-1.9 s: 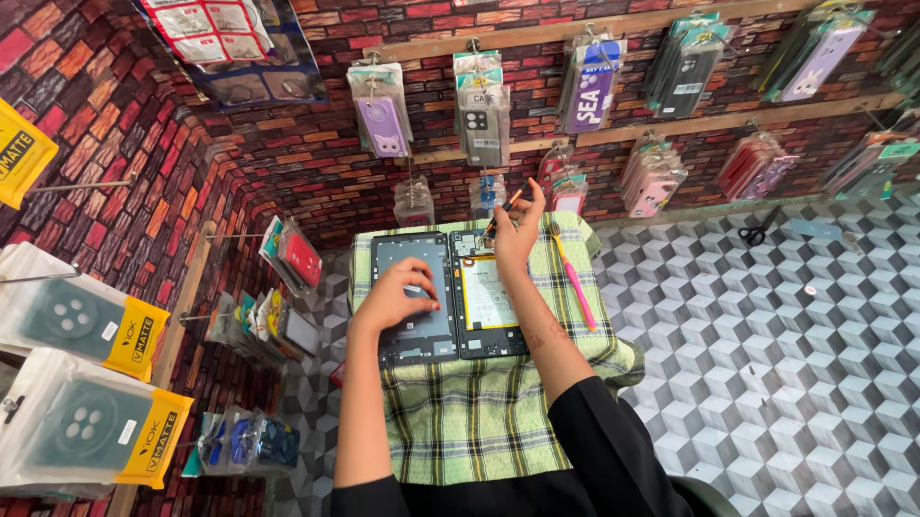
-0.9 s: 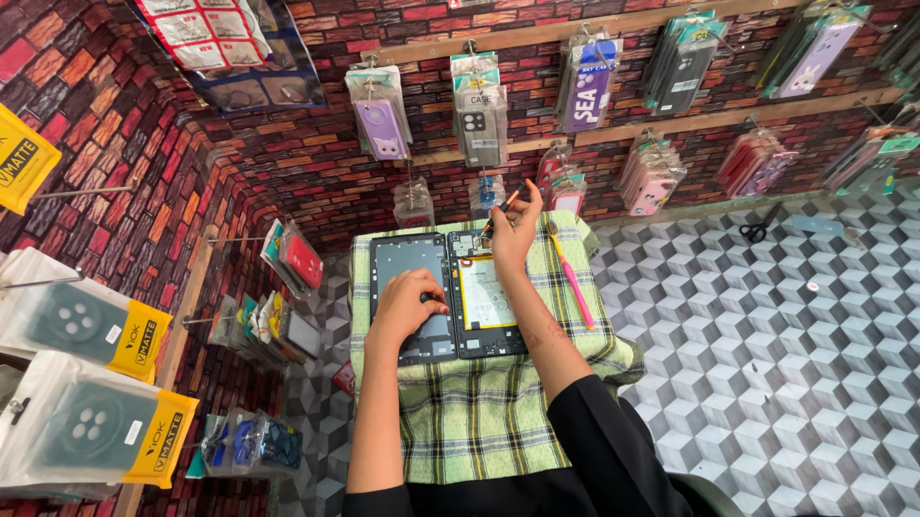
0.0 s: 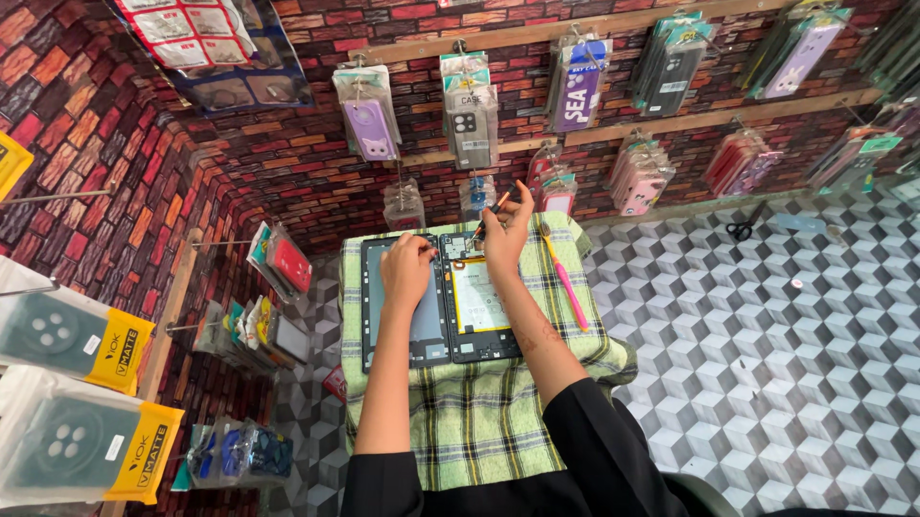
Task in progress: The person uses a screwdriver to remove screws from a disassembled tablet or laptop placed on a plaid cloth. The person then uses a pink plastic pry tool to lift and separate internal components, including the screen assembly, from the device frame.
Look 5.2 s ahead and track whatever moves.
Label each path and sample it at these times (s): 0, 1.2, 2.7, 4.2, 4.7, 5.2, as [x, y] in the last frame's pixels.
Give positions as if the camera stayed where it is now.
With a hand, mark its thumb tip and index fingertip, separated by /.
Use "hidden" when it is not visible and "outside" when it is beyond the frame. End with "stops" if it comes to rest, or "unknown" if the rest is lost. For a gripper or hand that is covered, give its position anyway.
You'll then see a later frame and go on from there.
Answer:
left hand: [433, 249]/[428, 251] [431, 246]/[421, 255] [446, 252]/[423, 258] [453, 255]/[429, 231] [417, 240]/[412, 234] [416, 242]/[408, 234]
right hand: [487, 210]/[519, 182] [484, 208]/[521, 184] [494, 214]/[520, 186] [483, 216]/[510, 199] [482, 211]/[514, 193] [478, 215]/[509, 200]

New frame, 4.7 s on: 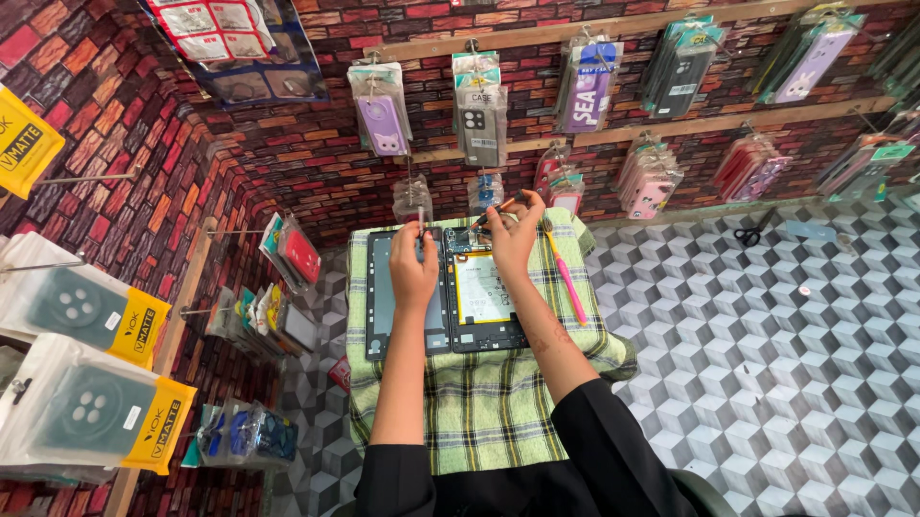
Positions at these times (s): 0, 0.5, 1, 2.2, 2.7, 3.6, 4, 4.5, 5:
small black and orange screwdriver: [494, 211] [497, 211] [496, 211] [548, 217] [545, 214] [544, 213] [499, 220] [500, 219] [524, 216]
blue circuit board with metal shields: [470, 238] [470, 238] [470, 238] [470, 238] [486, 245] [443, 227] [452, 231] [458, 234] [476, 225]
left hand: [426, 235]/[421, 229] [424, 237]/[417, 229] [434, 236]/[434, 231] [454, 250]/[448, 244] [460, 259]/[455, 257] [425, 232]/[421, 232] [423, 233]/[422, 233] [428, 231]/[424, 231] [443, 240]/[412, 207]
right hand: [491, 208]/[523, 191] [486, 212]/[518, 198] [483, 212]/[516, 199] [552, 213]/[580, 208] [544, 207]/[567, 196] [543, 207]/[560, 196] [481, 222]/[505, 196] [484, 223]/[505, 194] [513, 213]/[535, 198]

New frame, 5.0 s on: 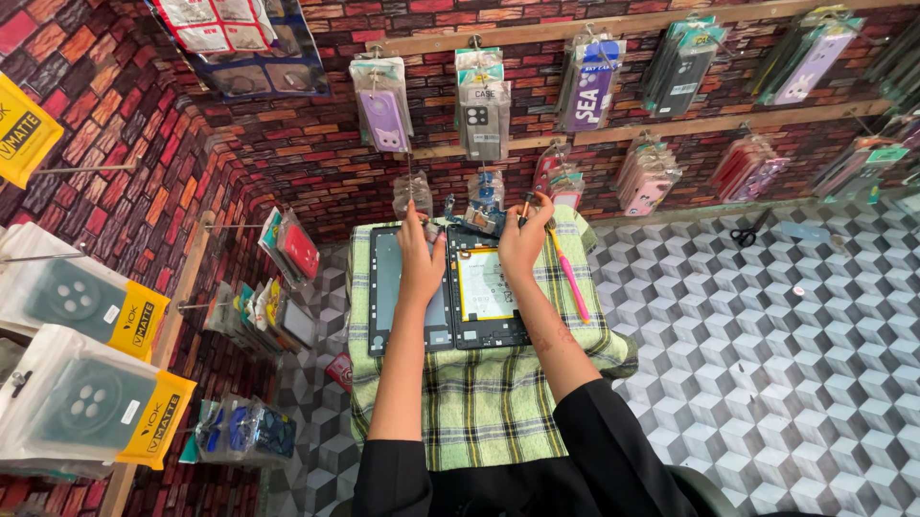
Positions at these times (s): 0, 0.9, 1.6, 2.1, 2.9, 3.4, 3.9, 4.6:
small black and orange screwdriver: [525, 213] [512, 214] [525, 210] [546, 205] [520, 311] [505, 373] [508, 436] [538, 320]
left hand: [443, 236]/[412, 202] [460, 247]/[453, 202] [448, 238]/[448, 241] [430, 244]/[432, 228] [426, 235]/[421, 224] [431, 235]/[419, 223] [448, 236]/[421, 225] [475, 275]/[428, 219]
right hand: [513, 210]/[535, 195] [504, 215]/[520, 194] [526, 207]/[540, 191] [541, 206]/[558, 197] [513, 334]/[526, 297] [509, 357]/[525, 301] [501, 393]/[504, 382] [540, 330]/[563, 280]

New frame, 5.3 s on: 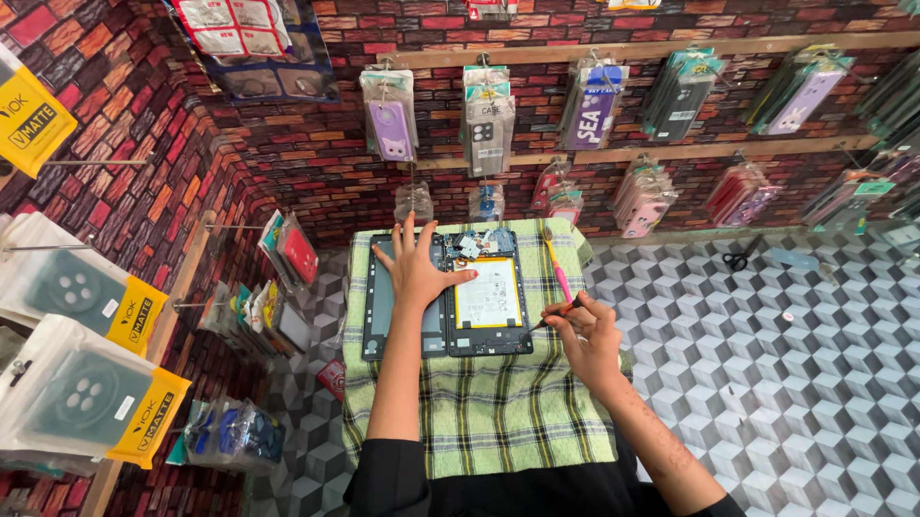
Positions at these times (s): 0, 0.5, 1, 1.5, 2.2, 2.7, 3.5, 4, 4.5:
left hand: [476, 280]/[433, 225] [477, 281]/[434, 226] [477, 280]/[433, 226] [477, 280]/[433, 227] [476, 277]/[435, 227] [471, 277]/[417, 235] [469, 297]/[431, 259] stops
right hand: [554, 320]/[579, 296] [552, 320]/[576, 297] [548, 322]/[567, 298] [548, 320]/[567, 297] [537, 322]/[548, 301] [533, 323]/[549, 299] [549, 316]/[568, 285] [545, 315]/[567, 280] [543, 320]/[559, 282]

